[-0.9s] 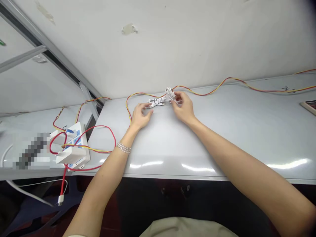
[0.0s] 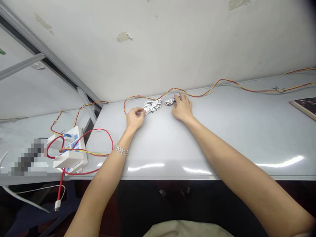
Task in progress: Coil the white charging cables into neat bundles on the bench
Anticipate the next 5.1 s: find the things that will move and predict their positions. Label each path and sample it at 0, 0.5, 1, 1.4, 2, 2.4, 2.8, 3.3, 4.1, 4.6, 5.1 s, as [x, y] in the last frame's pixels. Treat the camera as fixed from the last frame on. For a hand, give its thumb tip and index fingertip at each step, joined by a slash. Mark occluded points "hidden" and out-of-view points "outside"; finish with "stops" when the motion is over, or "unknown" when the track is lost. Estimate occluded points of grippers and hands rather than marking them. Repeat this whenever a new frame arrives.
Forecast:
coiled white charging cable with dark tie: [171, 101] [165, 101] [157, 107] [155, 108] [153, 111] [153, 112] [154, 113] [154, 114] [154, 115] [154, 115] [150, 115]
left hand: [145, 111]/[145, 110] [145, 106]/[144, 105] [154, 110]/[152, 109] [152, 109]/[152, 109] [155, 112]/[152, 109] [154, 110]/[152, 111] [154, 111]/[153, 111] [154, 112]/[153, 113] [157, 113]/[154, 113] [158, 112]/[155, 113] [152, 108]/[150, 113]
right hand: [176, 107]/[174, 96] [172, 103]/[168, 101] [159, 110]/[158, 102] [157, 109]/[158, 104] [155, 117]/[158, 114] [156, 114]/[157, 114] [156, 114]/[157, 113] [155, 112]/[157, 114] [157, 116]/[156, 111] [158, 114]/[155, 112] [155, 114]/[148, 116]

